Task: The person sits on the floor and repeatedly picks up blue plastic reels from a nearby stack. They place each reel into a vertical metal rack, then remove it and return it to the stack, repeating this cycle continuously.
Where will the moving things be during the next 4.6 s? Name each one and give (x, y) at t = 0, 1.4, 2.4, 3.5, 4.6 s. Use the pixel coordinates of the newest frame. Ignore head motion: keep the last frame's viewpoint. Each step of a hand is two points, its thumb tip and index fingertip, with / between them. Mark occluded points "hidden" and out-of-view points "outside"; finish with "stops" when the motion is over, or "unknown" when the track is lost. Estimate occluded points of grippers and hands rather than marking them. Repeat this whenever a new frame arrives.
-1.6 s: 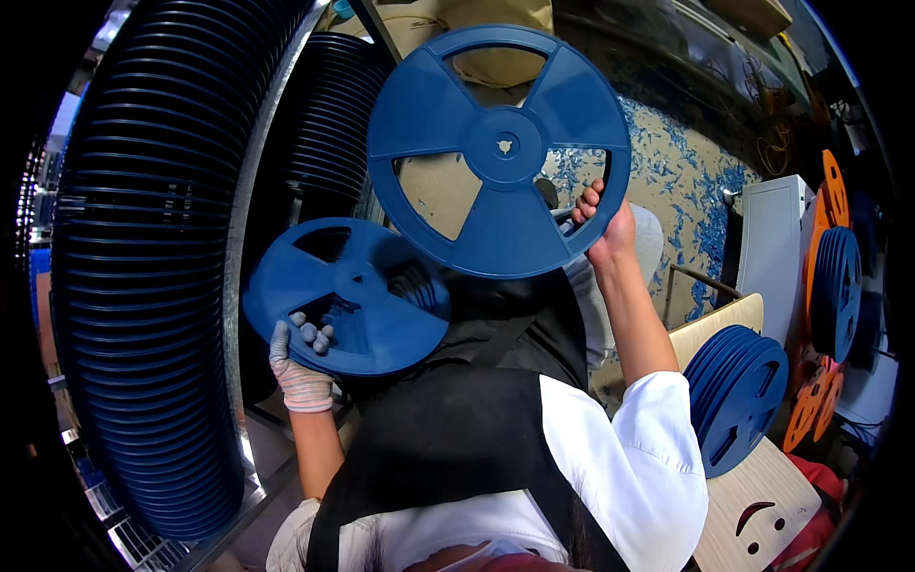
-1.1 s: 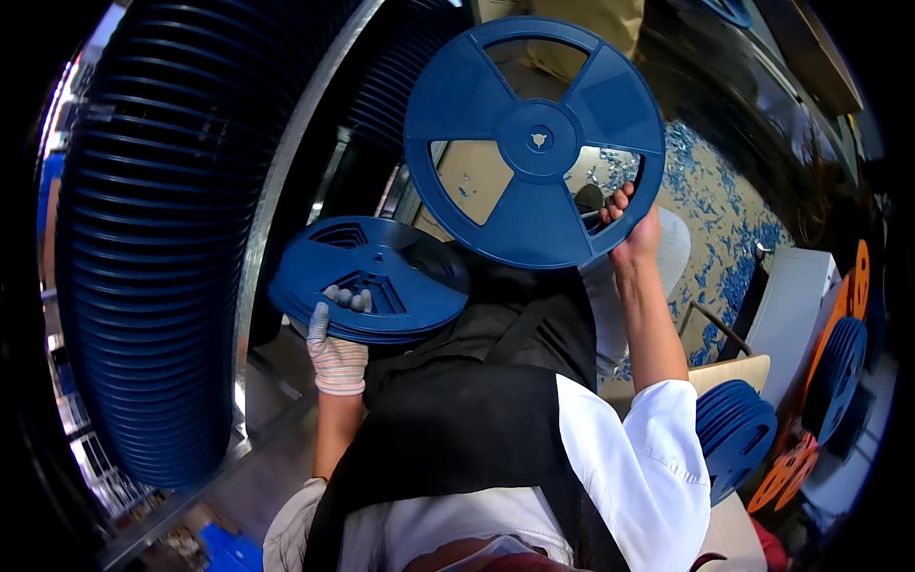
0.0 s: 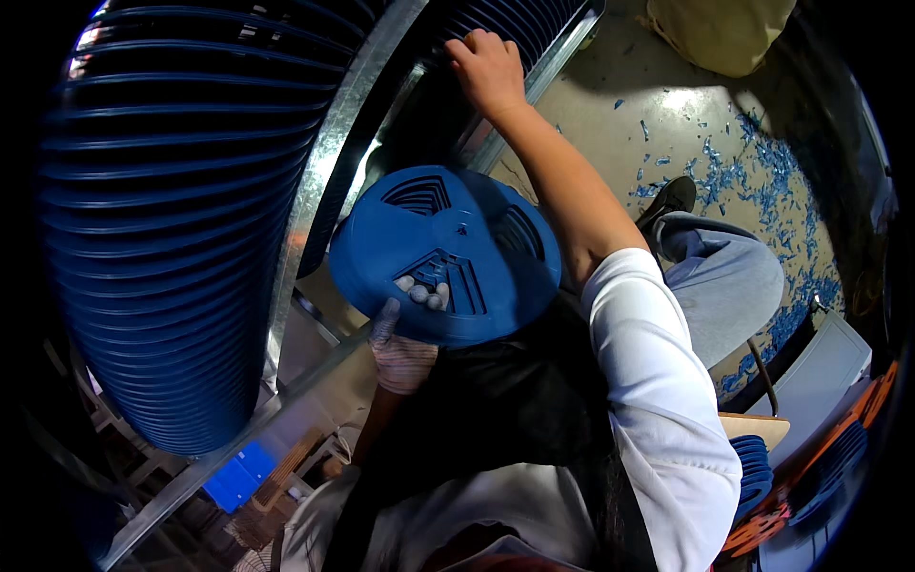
blue plastic reel: hidden (599, 206) (651, 143) (464, 90) hidden
small stack of blue reels: (449, 252) (445, 255) (448, 250) (442, 254) (444, 273)
left hand: (397, 301)/(407, 283) (382, 264)/(406, 244) (373, 269)/(395, 250) (372, 285)/(393, 265) (348, 290)/(376, 281)
right hand: (455, 61)/(454, 46) (637, 358)/(635, 344) (748, 235)/(734, 224) (500, 90)/(495, 90) (567, 303)/(551, 278)

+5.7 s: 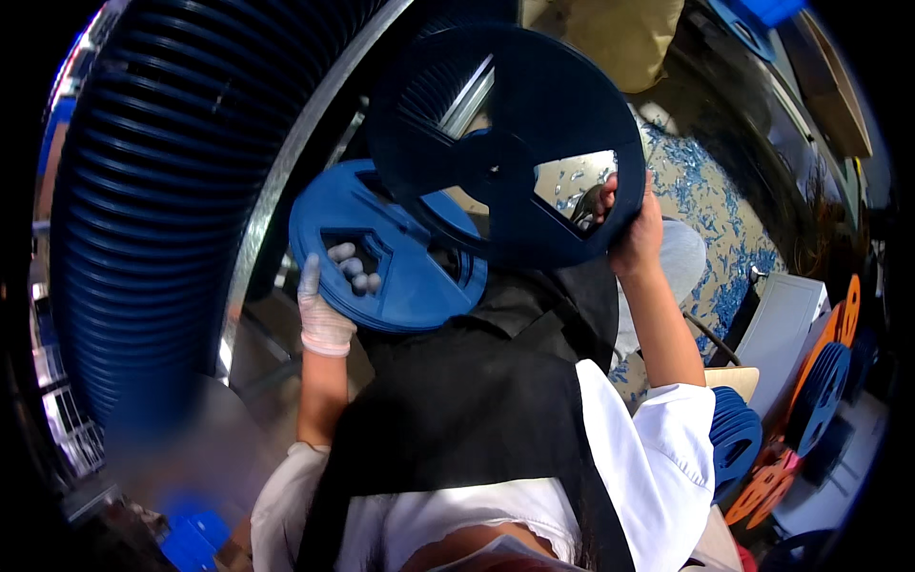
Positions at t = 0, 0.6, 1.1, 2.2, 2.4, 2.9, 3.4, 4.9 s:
blue plastic reel: (497, 160) (519, 125) (495, 133) (393, 105) (389, 119) hidden hidden hidden
blue plastic reel: hidden hidden hidden hidden hidden (388, 242) (547, 161) (385, 131)
small stack of blue reels: (387, 246) (375, 256) (372, 262) (372, 256) (373, 256) (376, 262) hidden hidden
left hand: (307, 255)/(345, 251) (297, 268)/(325, 261) (296, 277)/(325, 267) (304, 287)/(328, 276) (306, 283)/(331, 272) (282, 272)/(317, 258) (296, 263)/(334, 250) (303, 283)/(334, 272)
right hand: (640, 174)/(607, 185) (620, 168)/(607, 172) (609, 152)/(585, 163) (382, 111)/(383, 95) (410, 139)/(416, 117) (488, 294)/(471, 270) (644, 202)/(632, 203) (417, 140)/(422, 147)

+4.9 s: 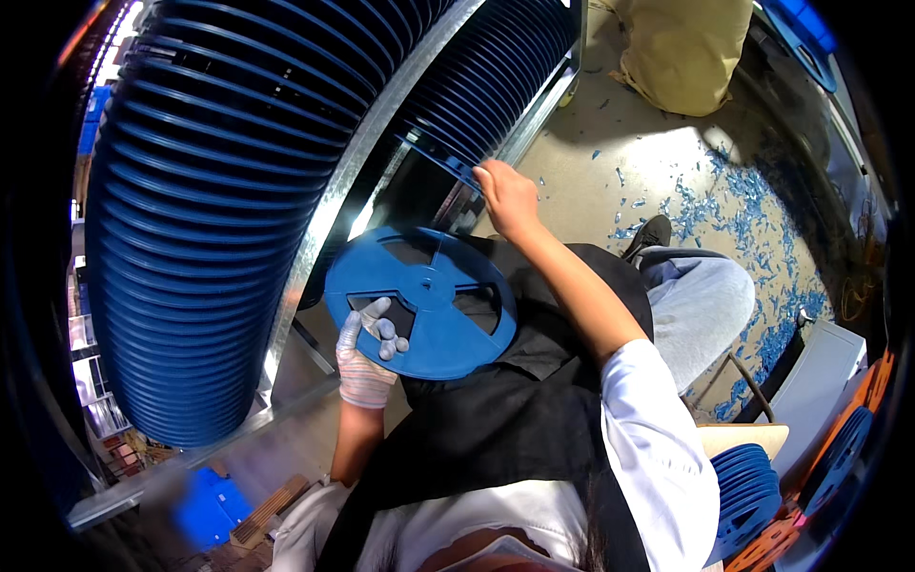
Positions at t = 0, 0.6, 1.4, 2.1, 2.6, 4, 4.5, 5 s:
blue plastic reel: (443, 157) (436, 139) hidden hidden hidden hidden hidden hidden
blue plastic reel: (425, 293) (425, 283) (474, 282) (635, 156) (622, 147) (441, 234) (425, 197) (421, 169)
left hand: (352, 312)/(383, 303) (356, 306)/(390, 294) (351, 286)/(391, 278) (377, 270)/(410, 260) (486, 236)/(485, 193) (416, 232)/(469, 225) (428, 187)/(440, 191) (416, 149)/(425, 130)
right hand: (476, 171)/(482, 176) (437, 149)/(432, 122) (562, 339)/(562, 304) (699, 244)/(691, 243) (718, 251)/(696, 247) (720, 308)/(728, 302) stops

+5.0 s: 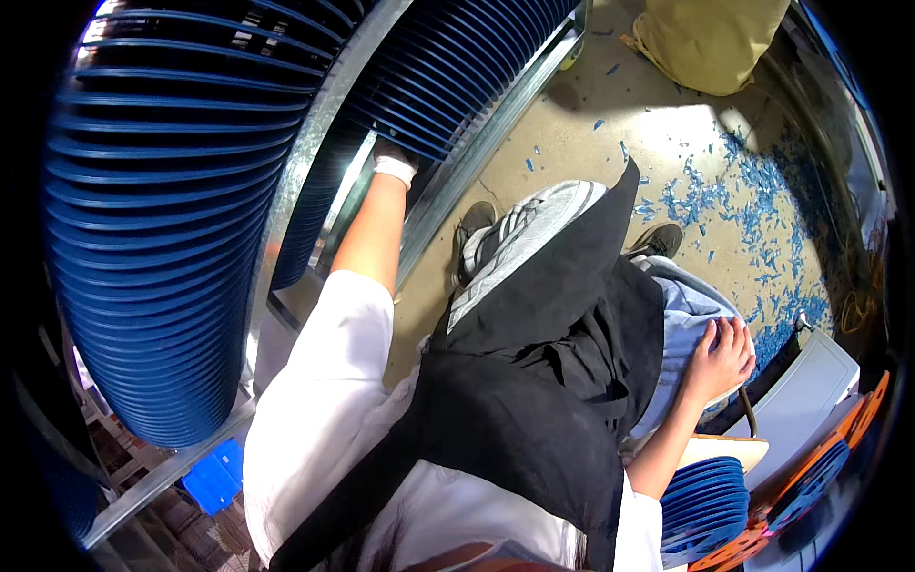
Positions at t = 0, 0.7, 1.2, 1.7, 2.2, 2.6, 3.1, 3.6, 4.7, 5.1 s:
thick stack of blue reels: (703, 508) (703, 508) (703, 508) (703, 508) (703, 508) (703, 508) (692, 519) (696, 512) (702, 522) outside
left hand: (397, 116)/(405, 95) (490, 187)/(482, 162) (525, 273)/(534, 239) (525, 309)/(536, 277) (530, 323)/(556, 302) (527, 321)/(548, 311) (540, 303)/(557, 279) (538, 296)/(554, 270) (529, 267)/(540, 241) (521, 297)/(539, 276)
right hand: (715, 323)/(725, 320) (553, 289)/(552, 287) (521, 308)/(521, 328) (597, 380)/(629, 375) (717, 475)/(722, 492) (736, 463)/(740, 479) (724, 466)/(721, 474) (727, 458)/(726, 453) (689, 469)/(700, 471) (663, 567)/(671, 559)

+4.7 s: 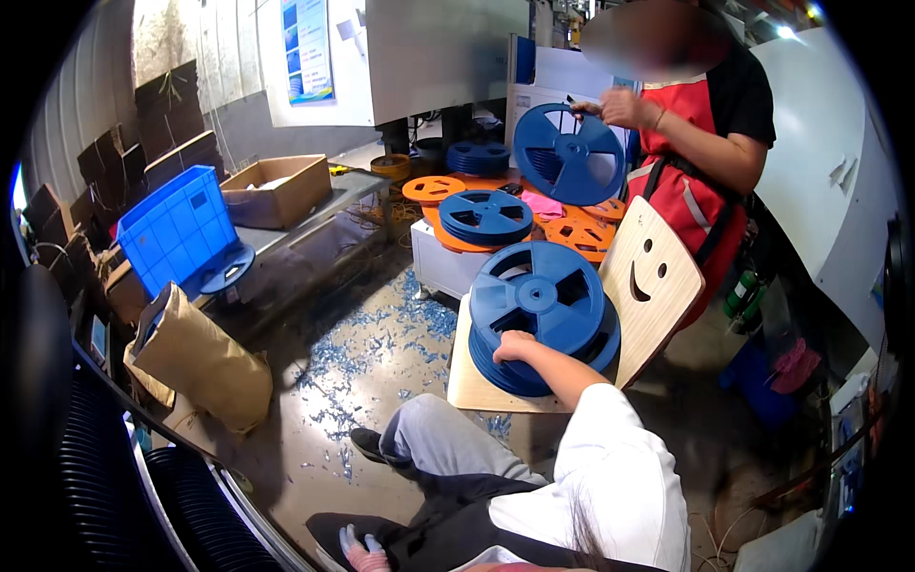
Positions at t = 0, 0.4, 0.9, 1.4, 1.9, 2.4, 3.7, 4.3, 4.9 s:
thick stack of blue reels: (538, 306) (550, 292) (321, 447) (321, 483) (343, 479) (337, 497) outside (318, 564) (330, 560)
blue plastic reel: hidden hidden hidden hidden hidden hidden (328, 387) (324, 480) (353, 512)
left hand: (363, 535)/(343, 526) (371, 540)/(354, 527) (363, 498)/(347, 474) (310, 538)/(325, 501) (310, 510)/(321, 483) (303, 516)/(311, 495) outside outside outside
right hand: (496, 360)/(504, 345) (511, 338)/(521, 329) (369, 476)/(364, 462) (346, 551)/(356, 520) (354, 512)/(353, 501) (355, 484)/(356, 484) (420, 354)/(396, 372) (393, 439)/(389, 447) (407, 451)/(392, 431)

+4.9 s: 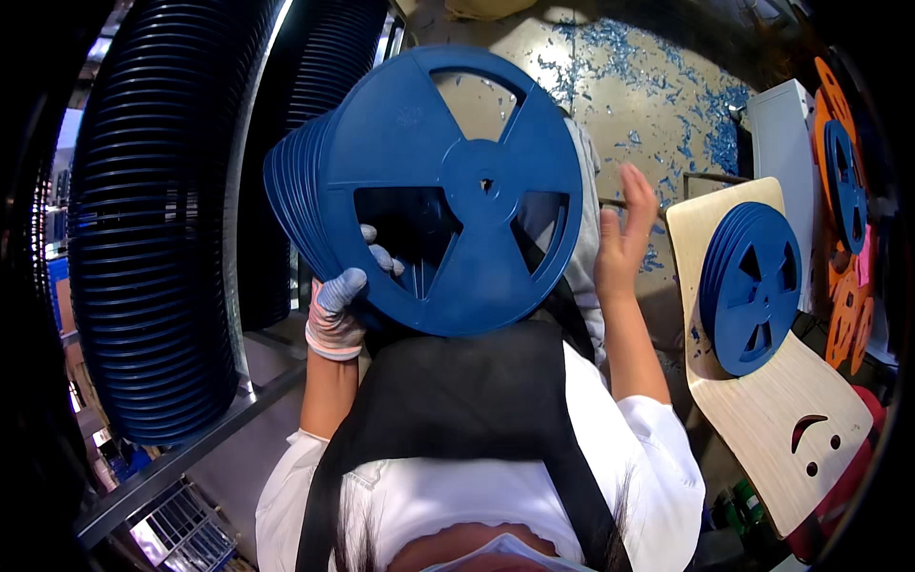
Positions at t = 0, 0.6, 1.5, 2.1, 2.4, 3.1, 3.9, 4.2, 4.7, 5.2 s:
thick stack of blue reels: (386, 207) (385, 208) (391, 195) (390, 192) (393, 202) (344, 235) (354, 255) (354, 263) (344, 260) (339, 228)
blue plastic reel: (476, 184) (468, 190) (474, 184) (477, 185) (468, 186) (385, 192) (565, 35) (525, 42) (456, 86) (333, 137)
left hand: (360, 272)/(368, 228) (362, 279)/(369, 234) (357, 264)/(366, 221) (352, 266)/(365, 220) (341, 267)/(355, 224) (283, 301)/(293, 258) (289, 316)/(306, 280) (287, 319)/(301, 287) (292, 308)/(310, 278) (341, 257)/(356, 238)
right hand: (604, 204)/(614, 167) (477, 233)/(454, 207) (490, 248)/(472, 194) (509, 256)/(511, 212) (615, 199)/(631, 187) (531, 187)/(492, 193) (493, 153)/(509, 127) (482, 164)/(488, 143) (463, 156)/(468, 136) (379, 130)/(383, 139)

